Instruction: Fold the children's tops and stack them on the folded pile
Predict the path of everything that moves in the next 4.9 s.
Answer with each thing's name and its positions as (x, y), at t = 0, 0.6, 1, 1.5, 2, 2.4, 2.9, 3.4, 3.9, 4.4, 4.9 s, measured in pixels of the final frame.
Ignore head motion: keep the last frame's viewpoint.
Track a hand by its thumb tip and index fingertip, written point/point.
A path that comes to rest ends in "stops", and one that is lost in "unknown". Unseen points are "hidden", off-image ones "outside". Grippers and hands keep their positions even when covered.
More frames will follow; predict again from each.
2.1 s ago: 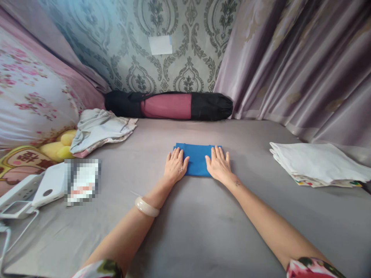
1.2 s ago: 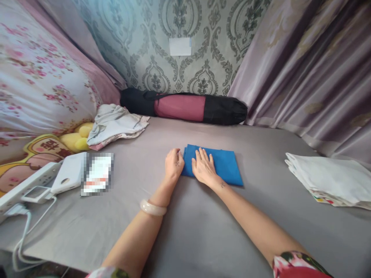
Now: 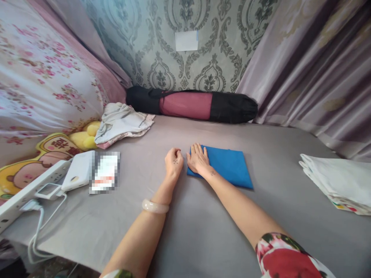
left hand: (178, 152)/(181, 151) (178, 153)/(182, 151) (184, 153)/(188, 149) (204, 166)/(204, 156) (208, 168)/(204, 157) (209, 170)/(204, 158) (209, 170)/(204, 158) (211, 171)/(204, 158) (214, 177)/(204, 158) (205, 152)/(203, 151) (200, 148)/(200, 147)
right hand: (188, 153)/(192, 145) (185, 161)/(188, 152) (193, 156)/(193, 148) (205, 156)/(206, 148) (212, 154)/(214, 147) unknown

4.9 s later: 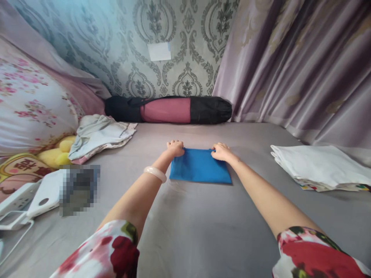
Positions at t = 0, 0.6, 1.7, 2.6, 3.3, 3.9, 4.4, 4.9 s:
blue children's top: (199, 165) (201, 154) (198, 163) stops
left hand: (182, 151)/(183, 149) (181, 138)/(184, 133) (176, 184)/(190, 179) (109, 189)/(111, 182) (96, 190)/(86, 192) (142, 188)/(138, 182) (148, 181)/(144, 183) (157, 165)/(158, 167)
right hand: (213, 152)/(211, 150) (222, 140)/(216, 135) (200, 159)/(198, 153) (180, 152)/(187, 145) (178, 155)/(185, 148) (174, 154)/(180, 147) (169, 152)/(176, 144) (168, 153)/(176, 146)

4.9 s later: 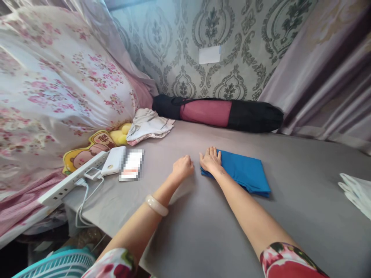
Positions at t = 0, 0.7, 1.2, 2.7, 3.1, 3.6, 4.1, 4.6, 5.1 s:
left hand: (191, 162)/(190, 163) (196, 160)/(197, 160) (218, 177)/(221, 170) (216, 175)/(217, 166) (216, 174)/(216, 165) (216, 173)/(215, 164) (217, 175)/(216, 165) (215, 173)/(215, 164) (211, 169)/(212, 161)
right hand: (202, 153)/(209, 148) (203, 157)/(205, 151) (223, 158)/(228, 153) (246, 164)/(252, 159) (247, 166)/(254, 162) (246, 170)/(253, 165) (234, 173)/(241, 165) (222, 172)/(225, 163) (216, 162)/(221, 155)

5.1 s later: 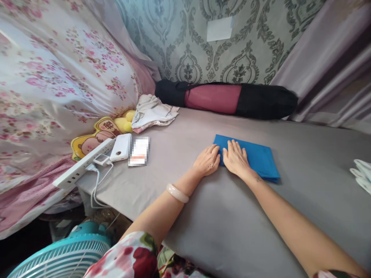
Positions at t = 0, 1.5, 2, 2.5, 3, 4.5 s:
left hand: (220, 156)/(220, 148) (209, 150)/(212, 143) (213, 148)/(213, 143) (224, 161)/(225, 152) (225, 162)/(226, 155) (216, 146)/(214, 143)
right hand: (225, 149)/(229, 142) (214, 143)/(215, 138) (214, 146)/(214, 140) (229, 145)/(233, 140) (235, 145)/(239, 140) (274, 154)/(268, 154)

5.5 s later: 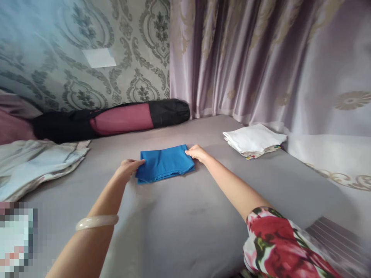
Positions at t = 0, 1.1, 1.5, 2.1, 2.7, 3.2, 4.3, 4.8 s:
blue children's top: (165, 164) (234, 137) (257, 129) (262, 131) (252, 137) stops
left hand: (146, 162)/(140, 167) (215, 134)/(211, 135) (239, 129)/(236, 131) (244, 136)/(242, 139) (236, 143)/(233, 148) (185, 159)/(182, 162) (159, 168)/(160, 168) (158, 168)/(159, 167)

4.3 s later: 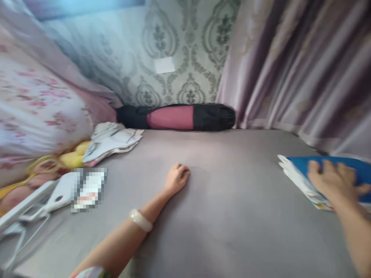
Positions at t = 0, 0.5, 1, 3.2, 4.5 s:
white children's top: (111, 141) (111, 141) (111, 141) (127, 135) (191, 170)
left hand: (189, 172)/(190, 172) (188, 172)/(189, 170) (184, 165)/(186, 166) (116, 128)/(121, 128) (191, 158)/(188, 158)

